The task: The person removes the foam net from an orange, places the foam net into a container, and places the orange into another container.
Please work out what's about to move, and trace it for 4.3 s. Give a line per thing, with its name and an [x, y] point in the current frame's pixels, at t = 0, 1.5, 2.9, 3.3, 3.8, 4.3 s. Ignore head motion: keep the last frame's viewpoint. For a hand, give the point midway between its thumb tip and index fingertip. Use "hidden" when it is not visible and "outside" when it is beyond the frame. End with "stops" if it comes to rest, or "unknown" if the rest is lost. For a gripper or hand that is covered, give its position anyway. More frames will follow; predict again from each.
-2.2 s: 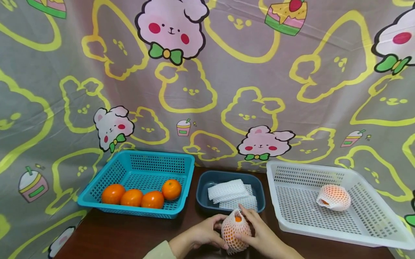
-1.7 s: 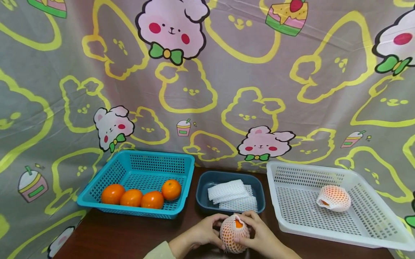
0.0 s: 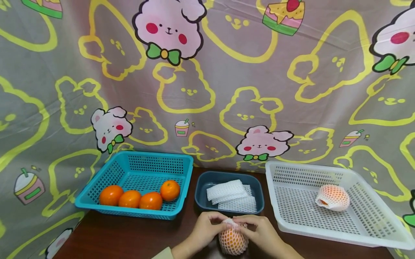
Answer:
left hand: [232, 224] [237, 234] [229, 234] [234, 234] [228, 234] [229, 232]
right hand: [233, 226] [237, 230] [233, 239] [233, 236] stops

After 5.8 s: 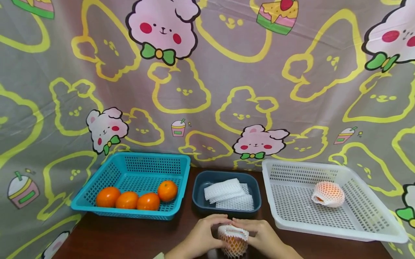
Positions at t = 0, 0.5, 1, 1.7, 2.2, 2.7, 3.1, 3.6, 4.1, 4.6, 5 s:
orange: [232, 245] [233, 244] [233, 245] [231, 248] [232, 248] [234, 247] [232, 246] [224, 244] [220, 242] [216, 239] [214, 235]
white foam net: [233, 240] [233, 238] [233, 236] [232, 231] [233, 231] [234, 230] [235, 225] [238, 209] [234, 190] [231, 192] [232, 194]
left hand: [231, 235] [228, 232] [231, 235] [227, 229] [234, 241] [236, 245] [235, 244] [227, 242] [225, 240] [220, 234] [220, 228]
right hand: [233, 232] [233, 231] [235, 236] [234, 232] [235, 232] [236, 229] [237, 225] [242, 207] [245, 188] [237, 193] [232, 196]

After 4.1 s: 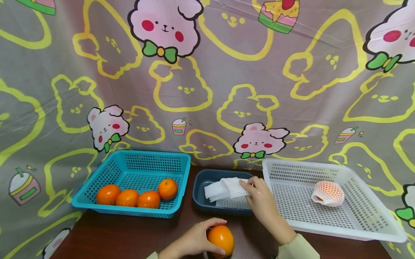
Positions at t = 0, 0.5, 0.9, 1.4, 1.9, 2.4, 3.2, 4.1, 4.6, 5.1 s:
orange: [220, 240] [217, 237] [214, 233] [211, 228] [211, 230] [213, 231] [209, 218] [169, 184] [155, 171] [150, 172]
left hand: [225, 238] [220, 232] [220, 226] [215, 220] [215, 231] [217, 230] [212, 215] [171, 180] [155, 167] [149, 170]
right hand: [245, 187] [237, 192] [232, 195] [234, 198] [235, 197] [235, 196] [238, 196] [197, 195] [185, 191] [180, 195]

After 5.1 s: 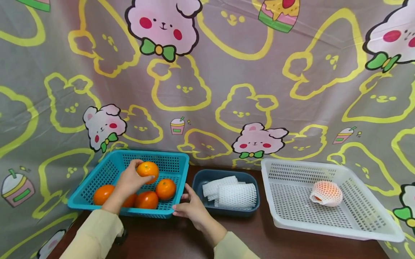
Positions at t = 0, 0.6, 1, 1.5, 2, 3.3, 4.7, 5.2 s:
orange: [148, 173] [146, 180] [150, 182] stops
left hand: [146, 170] [147, 176] [150, 178] [148, 178] [147, 175] [182, 182] [259, 207] [269, 211]
right hand: [178, 196] [177, 197] [177, 197] [178, 196] [177, 196] [206, 192] [305, 186] [319, 193]

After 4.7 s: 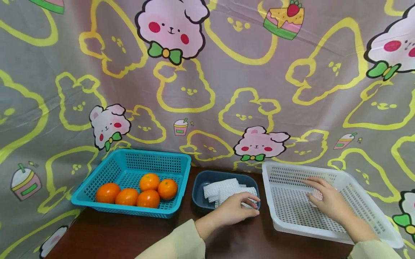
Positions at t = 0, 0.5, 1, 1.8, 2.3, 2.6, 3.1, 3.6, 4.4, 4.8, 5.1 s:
orange: [326, 196] [325, 198] [328, 198] [332, 198] [330, 204] [328, 203] [323, 202] [308, 194] [284, 194] [265, 206] [254, 220]
white foam net: [323, 196] [323, 198] [327, 197] [331, 198] [329, 203] [326, 202] [322, 201] [308, 194] [284, 194] [266, 206] [255, 220]
left hand: [260, 209] [270, 213] [274, 207] [273, 207] [274, 208] [274, 207] [273, 208] [272, 210] [259, 211] [242, 219] [230, 229]
right hand: [306, 190] [319, 197] [323, 201] [332, 199] [328, 203] unknown

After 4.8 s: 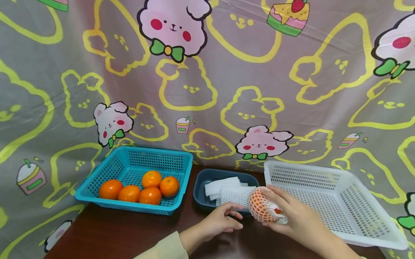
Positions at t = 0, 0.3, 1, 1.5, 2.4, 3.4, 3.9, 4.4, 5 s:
orange: [265, 205] [254, 219] [238, 232] [230, 234] [225, 237] [222, 237] [221, 238] [218, 238] [216, 237]
white foam net: [266, 205] [254, 219] [239, 232] [231, 233] [225, 235] [223, 233] [222, 235] [219, 235] [217, 234]
left hand: [243, 218] [230, 228] [225, 230] [225, 230] [225, 224] [224, 229] [221, 227] [221, 227] [217, 227]
right hand: [263, 206] [250, 221] [236, 232] [228, 231] [224, 226] [225, 232] [224, 228] [221, 231] [220, 228]

